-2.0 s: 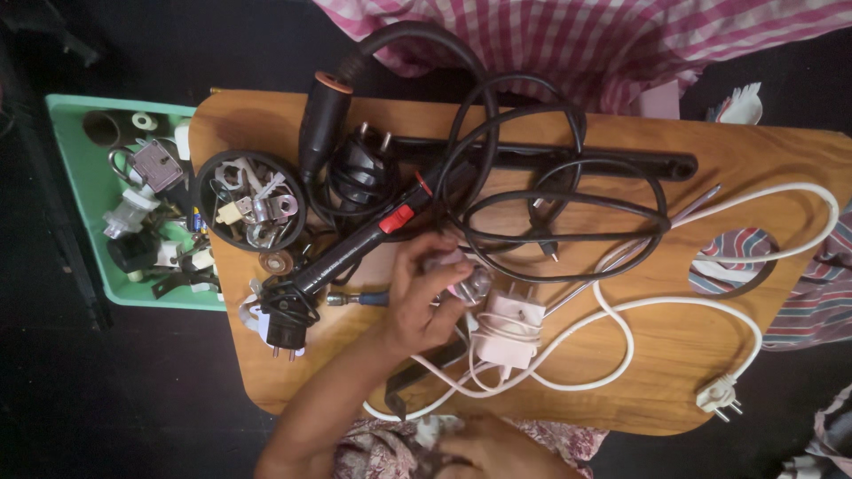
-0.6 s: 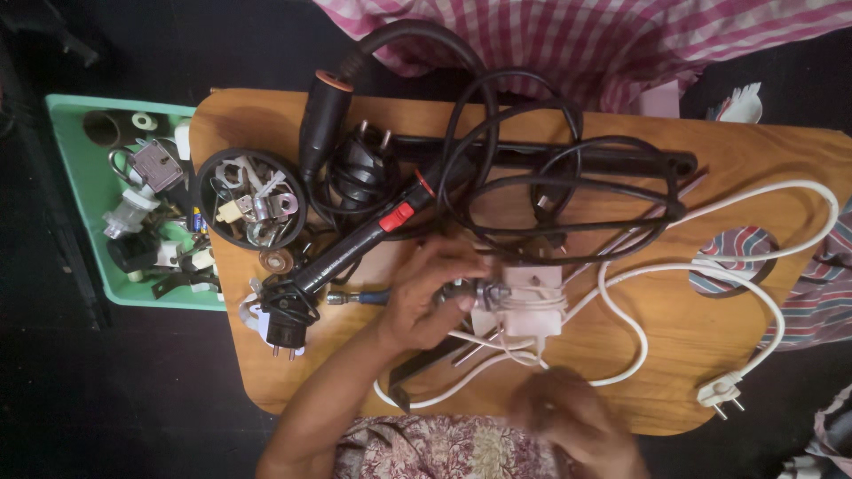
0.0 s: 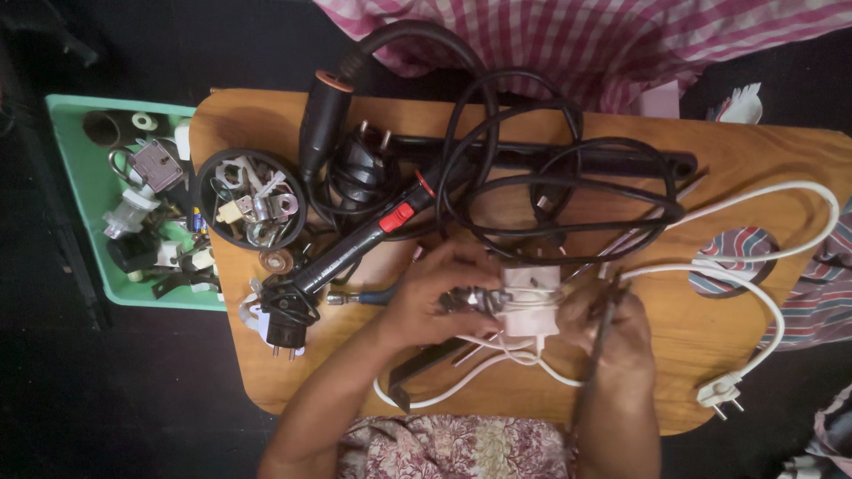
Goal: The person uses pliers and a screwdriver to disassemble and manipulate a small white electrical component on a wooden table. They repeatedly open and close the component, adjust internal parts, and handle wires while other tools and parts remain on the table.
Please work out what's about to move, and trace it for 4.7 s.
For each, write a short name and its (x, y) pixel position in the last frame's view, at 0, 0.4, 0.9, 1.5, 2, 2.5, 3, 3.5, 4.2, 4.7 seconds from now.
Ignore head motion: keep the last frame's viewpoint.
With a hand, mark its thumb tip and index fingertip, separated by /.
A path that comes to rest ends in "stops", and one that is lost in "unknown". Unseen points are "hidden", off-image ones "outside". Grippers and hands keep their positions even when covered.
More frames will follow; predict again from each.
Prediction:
silver metal clamp fitting with bolt: (474, 301) (478, 294) (478, 292) (456, 285) (480, 328) (480, 341) (479, 353) (470, 362) (468, 374) (479, 344)
dark long-handled metal pliers: (596, 349) (658, 339) (672, 343) (572, 368) (501, 386) (509, 379) (516, 386) (504, 391) (499, 386) (512, 382)
left hand: (492, 331)/(494, 283) (490, 322)/(489, 273) (489, 319)/(486, 279) (469, 319)/(468, 265) (466, 320)/(494, 316) (482, 383)/(505, 327) (466, 384)/(500, 345) (468, 385)/(482, 372) (486, 354)/(482, 359) (467, 380)/(478, 339)
right hand: (598, 336)/(574, 318) (598, 313)/(585, 296) (606, 320)/(573, 298) (580, 350)/(589, 289) (532, 381)/(532, 356) (530, 378)/(530, 347) (537, 387)/(535, 361) (531, 395)/(518, 384) (529, 393)/(514, 385) (537, 371)/(524, 354)

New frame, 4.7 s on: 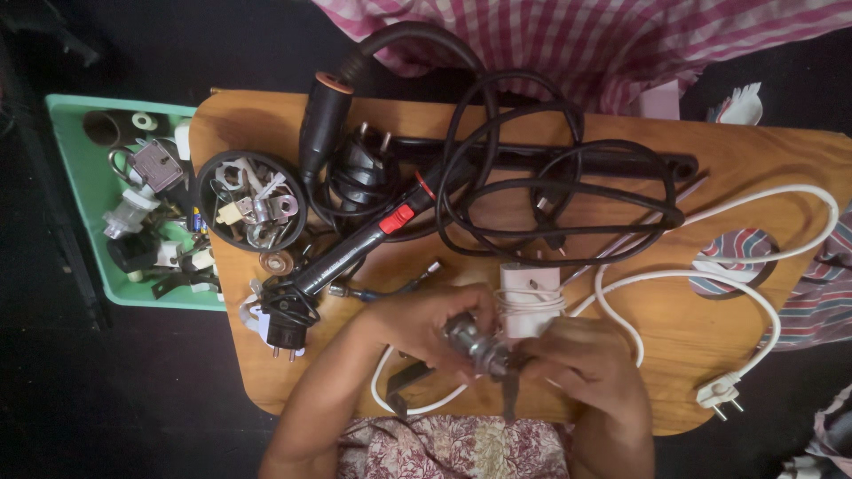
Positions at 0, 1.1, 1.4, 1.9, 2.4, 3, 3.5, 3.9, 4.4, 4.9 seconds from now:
silver metal clamp fitting with bolt: (478, 345) (470, 306) (465, 299) (452, 284) (451, 282) (443, 291) (434, 282) (428, 293) (441, 296) (449, 307)
dark long-handled metal pliers: (511, 382) (523, 371) (557, 339) (543, 330) (533, 325) (520, 370) (506, 359) (446, 373) (443, 356) (451, 351)
left hand: (466, 380)/(477, 340) (465, 322)/(474, 279) (463, 314)/(465, 259) (446, 298)/(447, 256) (438, 313)/(451, 258) (431, 302)/(455, 241) (422, 305)/(451, 230) (406, 324)/(436, 251) (425, 322)/(432, 265) (438, 335)/(450, 299)
right hand: (536, 371)/(524, 354) (533, 364)/(528, 340) (580, 313)/(563, 289) (571, 311)/(556, 278) (571, 305)/(559, 274) (559, 358)/(554, 332) (541, 354)/(549, 341) (468, 391)/(480, 365) (471, 365)/(476, 347) (491, 358)/(491, 335)

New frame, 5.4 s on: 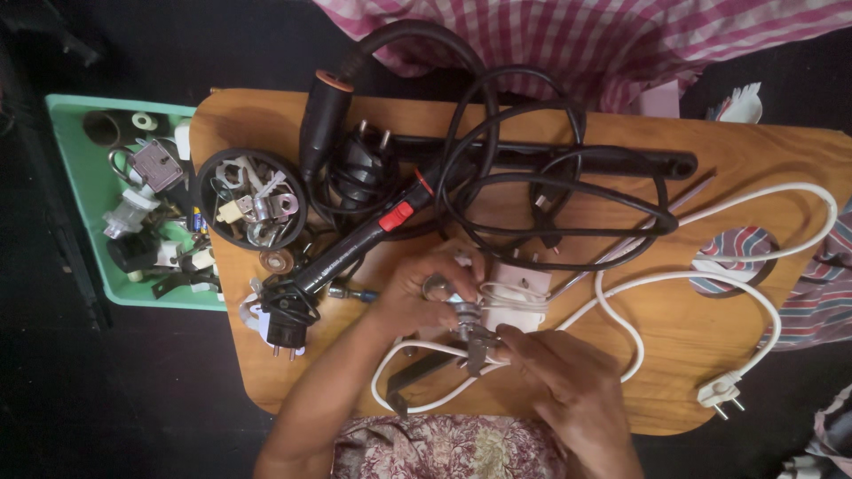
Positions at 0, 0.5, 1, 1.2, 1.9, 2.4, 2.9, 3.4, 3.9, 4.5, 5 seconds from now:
silver metal clamp fitting with bolt: (459, 306) (461, 311) (472, 340) (465, 334) (464, 284) (488, 316) (456, 353) (482, 360) (446, 319) (479, 327) (441, 318)
dark long-handled metal pliers: (478, 350) (493, 351) (492, 366) (469, 369) (565, 388) (587, 439) (553, 412) (521, 374) (495, 313) (585, 449) (565, 415)
left hand: (454, 323)/(467, 297) (478, 327)/(479, 313) (478, 329)/(485, 320) (456, 332)/(473, 314) (453, 313)/(454, 232) (480, 350)/(494, 290) (459, 342)/(470, 348) (482, 394)/(485, 380) (452, 360)/(477, 335) (463, 339)/(492, 299) (412, 274)/(432, 272)
right hand: (522, 361)/(508, 332) (547, 362)/(517, 347) (538, 377)/(511, 356) (527, 382)/(501, 349) (571, 386)/(552, 367) (567, 420)/(559, 395) (595, 410)/(576, 410) (533, 384)/(550, 358) (492, 412)/(521, 385) (580, 422)/(575, 396) (513, 412)/(509, 391)

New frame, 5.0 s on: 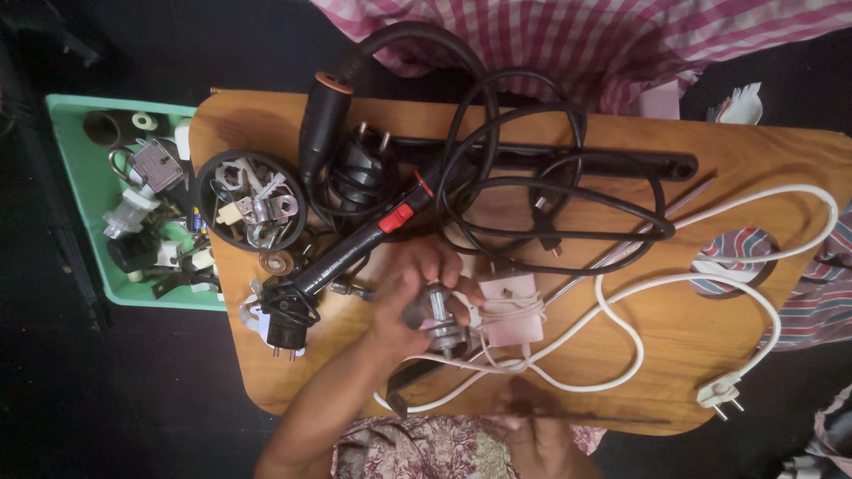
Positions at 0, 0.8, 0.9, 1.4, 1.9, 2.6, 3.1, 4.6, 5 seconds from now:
silver metal clamp fitting with bolt: (441, 319) (455, 347) (455, 349) (458, 340) (459, 344) (459, 339) (473, 331) (460, 291) (458, 294)
dark long-handled metal pliers: (566, 416) (486, 379) (485, 379) (532, 396) (532, 406) (530, 409) (566, 372) (580, 337) (580, 335)
left hand: (412, 275)/(432, 273) (460, 346)/(477, 328) (465, 341)/(476, 329) (466, 295)/(477, 311) (471, 291)/(476, 323) (466, 286)/(476, 315) (482, 331)/(486, 295) (446, 297)/(456, 246) (440, 275)/(466, 246)
right hand: (514, 413)/(509, 393) (495, 394)/(494, 388) (504, 396)/(501, 385) (521, 397)/(517, 373) (532, 406)/(519, 369) (533, 390)/(522, 356) (543, 383)/(533, 369) (541, 351)/(532, 347) (536, 350)/(531, 336)

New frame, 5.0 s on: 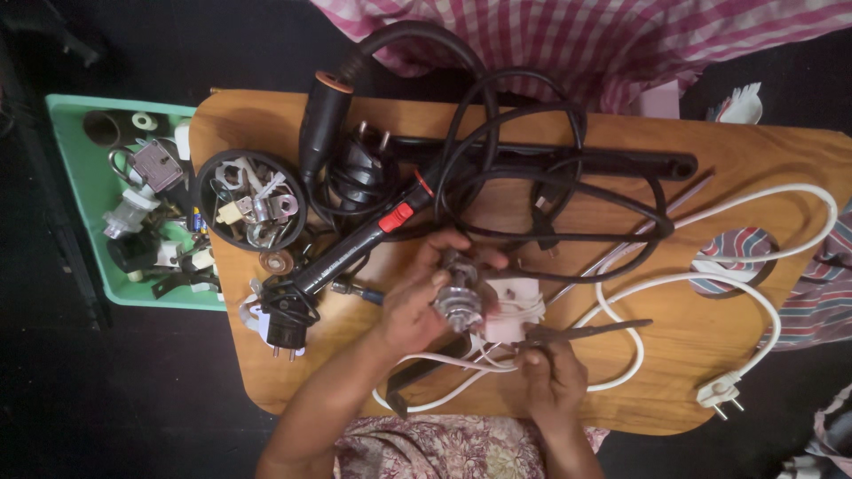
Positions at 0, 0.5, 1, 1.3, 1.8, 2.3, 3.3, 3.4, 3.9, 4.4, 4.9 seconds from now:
silver metal clamp fitting with bolt: (458, 293) (447, 287) (422, 293) (423, 296) (422, 298) (439, 306) (478, 313) (482, 314) (494, 327) (479, 300) (480, 297)
dark long-handled metal pliers: (579, 334) (592, 333) (519, 286) (519, 311) (526, 313) (486, 320) (549, 287) (550, 294) (559, 297) (520, 327) (530, 301)
left hand: (439, 275)/(466, 245) (433, 290)/(434, 247) (400, 282)/(413, 251) (401, 282)/(415, 254) (399, 284)/(410, 261) (427, 271)/(426, 270) (472, 326)/(447, 310) (471, 327)/(452, 309) (494, 363)/(493, 343) (484, 323)/(484, 306) (509, 340)/(469, 317)
right hand: (536, 349)/(530, 335) (534, 350)/(526, 346) (482, 324)/(483, 309) (484, 334)/(472, 307) (487, 335)/(476, 314) (495, 333)/(486, 317) (520, 328)/(528, 306) (523, 321)/(523, 301) (531, 314)/(530, 292) (491, 339)/(519, 313) (516, 320)/(533, 306)

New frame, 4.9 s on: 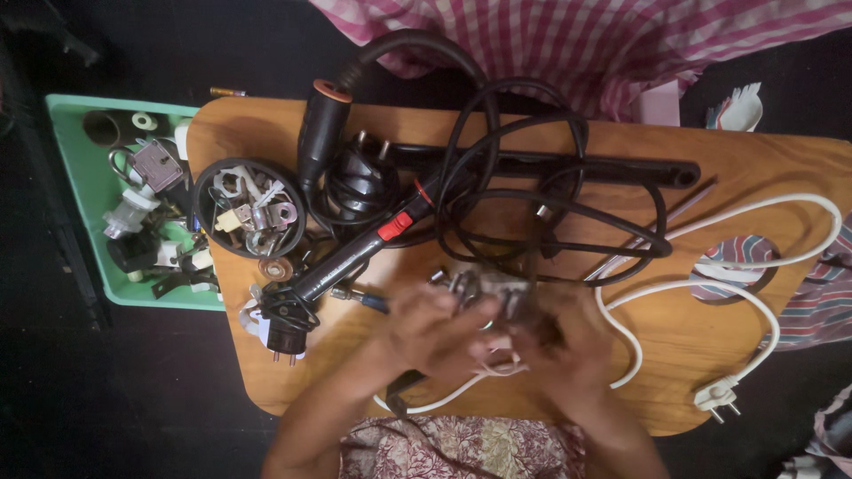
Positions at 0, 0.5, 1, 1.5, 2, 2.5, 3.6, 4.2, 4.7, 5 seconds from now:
silver metal clamp fitting with bolt: (479, 295) (503, 311) (506, 313) (434, 318) (422, 308) (439, 292) (429, 289) (435, 310) (447, 294) (441, 277)
dark long-handled metal pliers: (530, 299) (556, 295) (559, 295) (552, 291) (498, 365) (537, 338) (494, 374) (497, 371) (496, 352) (506, 368)
left hand: (509, 339)/(469, 316) (495, 347)/(490, 308) (500, 347)/(498, 317) (408, 330)/(439, 289) (385, 287)/(433, 283) (428, 297)/(442, 270) (460, 327)/(429, 243) (460, 349)/(442, 296) (474, 337)/(449, 263) (465, 295)/(433, 244)
right hand: (516, 318)/(533, 305) (526, 313)/(530, 289) (528, 324)/(525, 300) (559, 332)/(537, 298) (496, 371)/(500, 360) (505, 352)/(503, 334) (493, 349)/(485, 324) (492, 366)/(480, 328) (483, 362)/(479, 337) (485, 355)/(486, 326)

